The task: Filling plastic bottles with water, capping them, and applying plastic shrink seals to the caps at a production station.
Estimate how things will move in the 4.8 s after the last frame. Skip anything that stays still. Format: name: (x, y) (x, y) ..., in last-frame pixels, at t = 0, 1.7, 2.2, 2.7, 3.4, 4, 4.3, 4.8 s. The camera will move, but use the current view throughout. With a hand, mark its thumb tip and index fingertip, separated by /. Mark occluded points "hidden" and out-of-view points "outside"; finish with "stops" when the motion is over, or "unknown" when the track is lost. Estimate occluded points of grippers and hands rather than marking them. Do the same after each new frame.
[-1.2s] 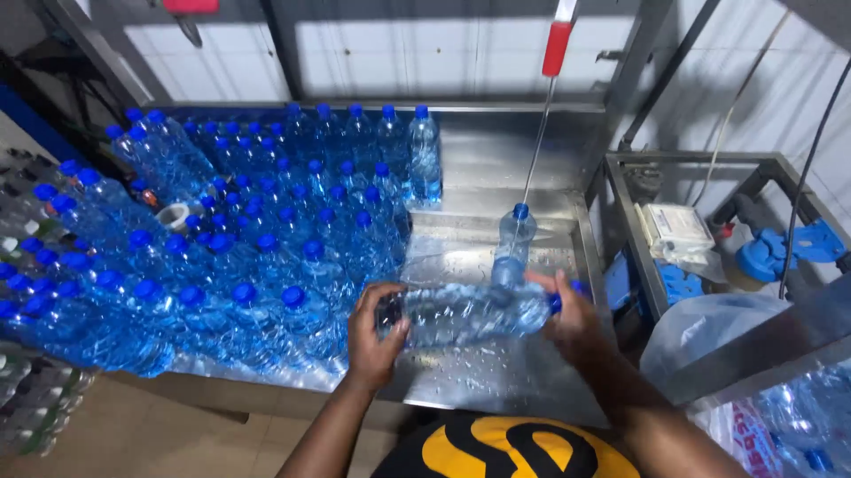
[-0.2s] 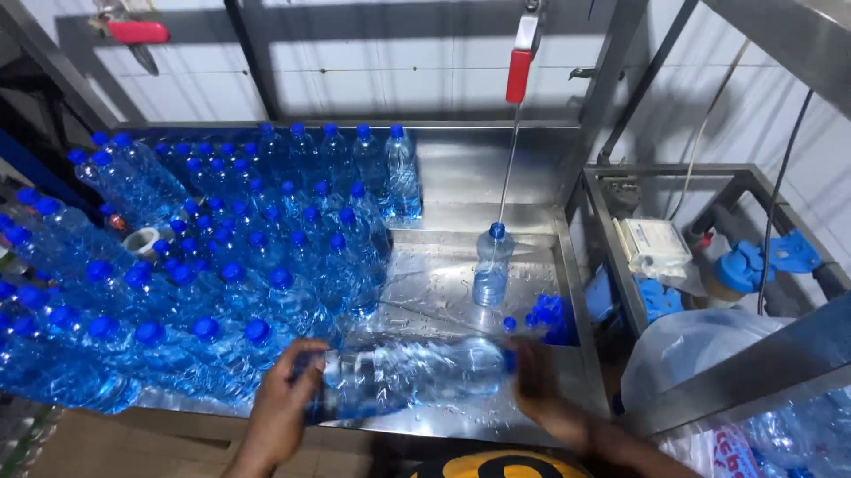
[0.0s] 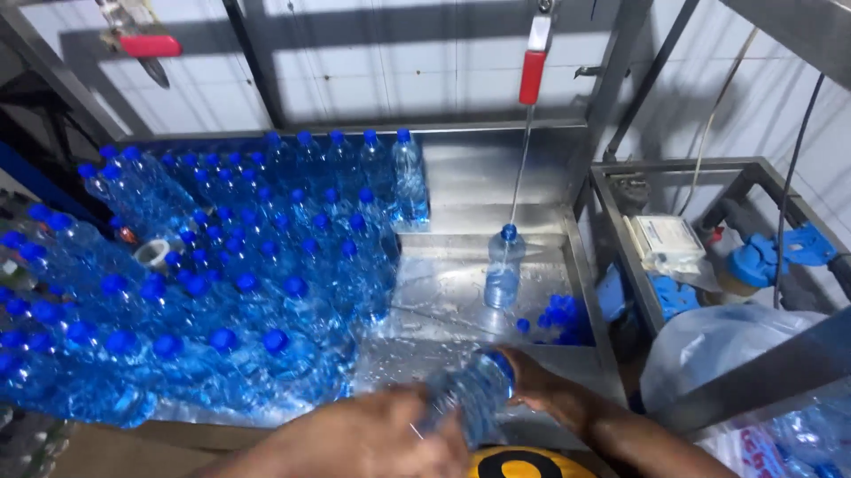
clear blue plastic bottle: (465, 396) hidden hidden hidden (401, 216) stops
bunch of clear plastic shrink seals: hidden hidden hidden hidden (294, 322) (224, 319) (109, 351) (72, 378)
single clear shrink seal: hidden hidden hidden hidden hidden hidden (112, 335) (92, 317)

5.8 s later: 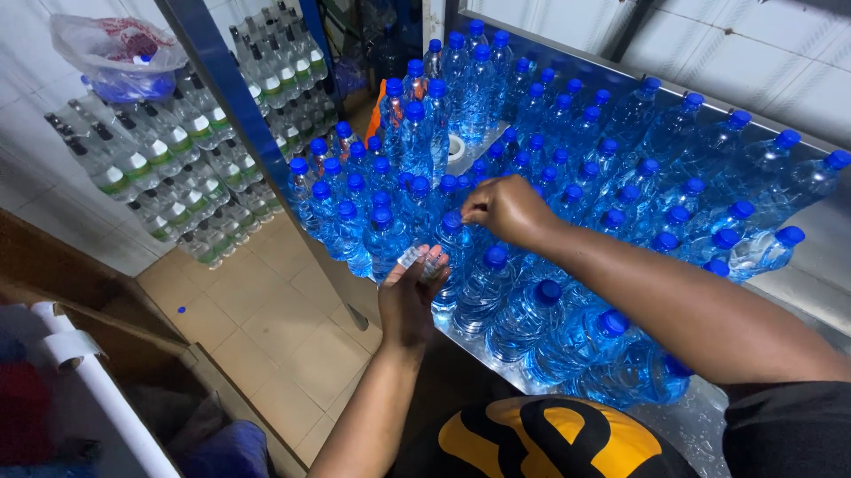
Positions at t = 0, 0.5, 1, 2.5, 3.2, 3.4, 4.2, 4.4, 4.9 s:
clear blue plastic bottle: outside outside outside outside outside outside outside outside (806, 359)
bunch of clear plastic shrink seals: (420, 260) (420, 261) (430, 249) (436, 248) (822, 439) outside (791, 360) hidden hidden
left hand: (421, 257)/(426, 248) (420, 255)/(424, 245) (443, 245)/(445, 235) (443, 241)/(451, 238) outside/(847, 416) outside (832, 407)/(799, 344) outside/(817, 342) (808, 381)/(799, 344)
right hand: (461, 222)/(464, 219) (446, 222)/(439, 205) (439, 247)/(439, 236) (464, 219)/(459, 179) outside outside outside outside outside

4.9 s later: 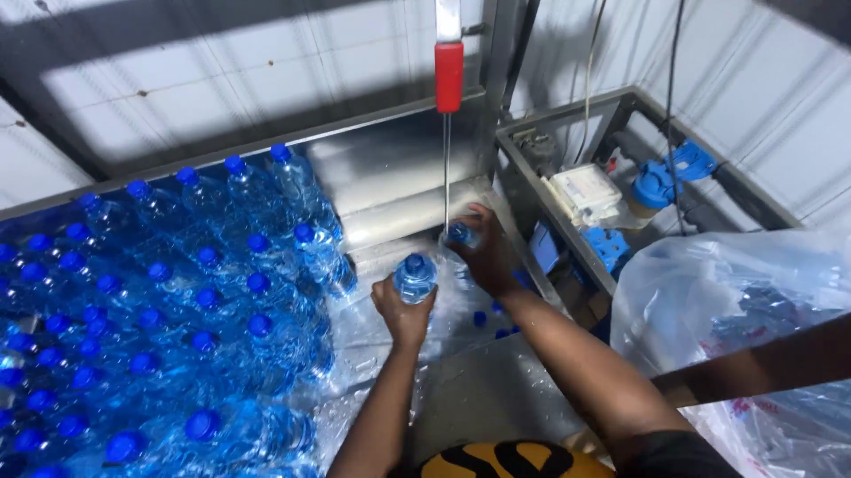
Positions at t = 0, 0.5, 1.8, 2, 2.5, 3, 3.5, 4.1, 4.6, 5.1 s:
clear blue plastic bottle: (414, 281) (390, 316) (429, 382) (429, 401) (436, 412) (442, 392) (400, 405) (360, 390) (343, 313) (304, 322)
clear blue plastic bottle: (461, 250) (447, 265) stops
bunch of clear plastic shrink seals: hidden hidden (396, 391) (395, 407) (378, 417) (357, 430) hidden hidden (345, 428) (327, 408)
blue bottle cap: hidden hidden (424, 350) (442, 346) (491, 334) (547, 320) (541, 346) (399, 298) (332, 275) (305, 271)
left hand: (431, 291)/(402, 276) (419, 326)/(376, 307) (429, 396)/(389, 361) (390, 393)/(393, 385) (384, 424)/(397, 405) (323, 425)/(325, 405) (240, 460)/(256, 419) outside/(196, 428) (350, 411)/(355, 399) (331, 392)/(331, 395)
right hand: (441, 241)/(469, 202) (433, 243)/(456, 212) (414, 345)/(419, 326) (405, 371)/(408, 351) (485, 388)/(475, 398) (571, 356)/(531, 300) (546, 295)/(511, 301) (481, 253)/(456, 245) (318, 283)/(322, 270) (340, 377)/(337, 369)

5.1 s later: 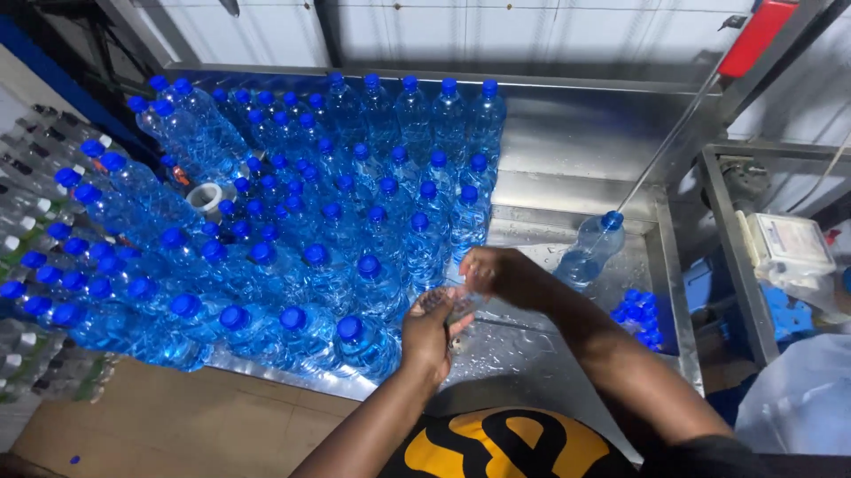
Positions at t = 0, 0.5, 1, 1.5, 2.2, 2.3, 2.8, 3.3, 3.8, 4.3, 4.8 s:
bunch of clear plastic shrink seals: (444, 304) (467, 311) (373, 359) (300, 297) (339, 264) (343, 264) (358, 240) (367, 216) (357, 232) (357, 222) (366, 220)
single clear shrink seal: hidden hidden hidden hidden (365, 253) (369, 253) (401, 234) (409, 213) (414, 220) (413, 217) hidden
left hand: (452, 294)/(451, 297) (484, 306)/(480, 297) (388, 348)/(385, 337) (304, 283)/(312, 275) (360, 262)/(362, 256) (365, 259)/(365, 255) (384, 242)/(383, 241) (394, 218)/(392, 218) (370, 198)/(374, 211) (367, 210)/(372, 205) (386, 222)/(384, 215)
right hand: (466, 285)/(465, 278) (496, 306)/(490, 279) (418, 290)/(403, 283) (366, 260)/(349, 251) (367, 257)/(367, 249) (369, 254)/(368, 253) (414, 231)/(410, 225) (417, 209)/(419, 204) (412, 217)/(411, 214) (409, 227)/(404, 201) (390, 221)/(386, 202)

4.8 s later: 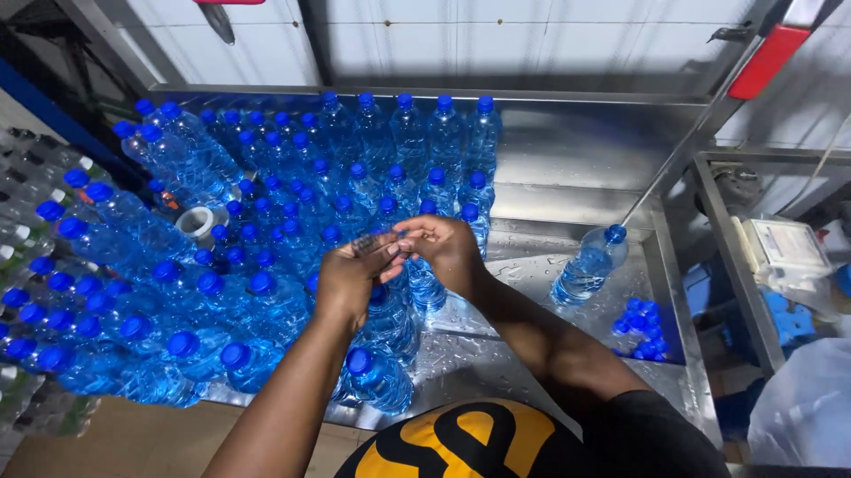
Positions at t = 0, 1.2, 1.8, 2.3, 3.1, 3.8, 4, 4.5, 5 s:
clear blue plastic bottle: (589, 266) (589, 266) (589, 266) (589, 266) (589, 266) (591, 274) (593, 272) (590, 271) (541, 293)
clear blue plastic bottle: hidden hidden hidden outside outside (725, 297) (720, 286) (665, 278) (595, 273)
bunch of clear plastic shrink seals: (376, 244) (364, 272) (454, 331) (652, 396) (540, 274) hidden hidden hidden hidden
left hand: (397, 247)/(394, 238) (371, 260)/(378, 248) (463, 320)/(468, 321) (668, 386)/(664, 393) (555, 281)/(542, 269) (607, 296)/(566, 252) (611, 298)/(572, 255) (608, 290)/(573, 251) (563, 313)/(516, 268)
right hand: (400, 245)/(396, 225) (420, 215)/(405, 206) outside outside outside (651, 299)/(683, 314) (639, 305)/(682, 307) (605, 305)/(662, 290) (559, 307)/(594, 274)

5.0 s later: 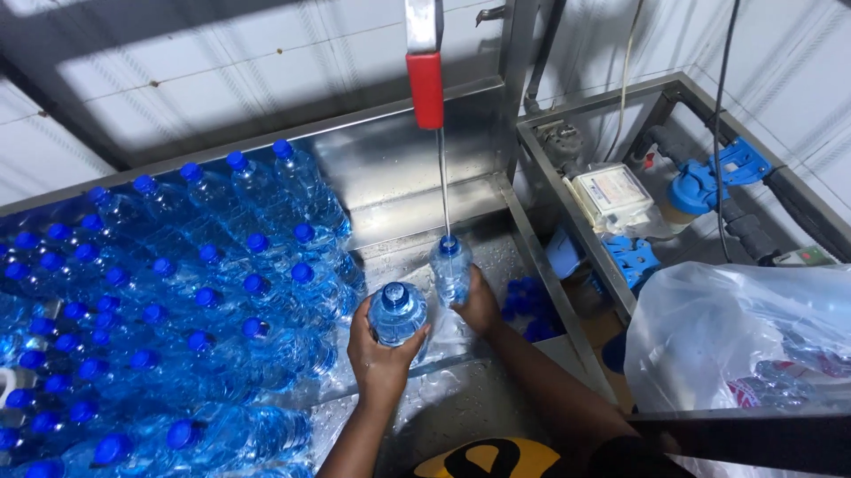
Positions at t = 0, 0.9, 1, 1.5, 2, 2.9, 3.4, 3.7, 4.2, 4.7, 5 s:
clear blue plastic bottle: (398, 316) (428, 361) (428, 362) (427, 403) (411, 379) (261, 413) (172, 444) (195, 439) outside (218, 395) (333, 345)
clear blue plastic bottle: (451, 270) (434, 304) stops
bunch of clear plastic shrink seals: hidden hidden hidden (372, 401) (330, 409) (187, 472) outside outside outside (121, 435) (165, 386)
blue bottle cap: hidden (495, 305) (471, 309) hidden hidden hidden (285, 282) (304, 324) (334, 396) (363, 295) (334, 293)
left hand: (425, 328)/(366, 299) (451, 383)/(400, 336) (451, 384)/(401, 338) (387, 406)/(356, 377) (285, 392)/(309, 371) (102, 448)/(124, 431) outside outside/(85, 451) outside outside (174, 375)/(195, 350)
right hand: (446, 305)/(466, 262) (492, 295)/(486, 299) (442, 319)/(461, 312) (414, 382)/(407, 351) (514, 329)/(483, 317) (372, 323)/(335, 288) (249, 235)/(243, 237) (269, 369)/(321, 362) outside/(276, 369) (366, 205)/(350, 232) (304, 304)/(318, 294)

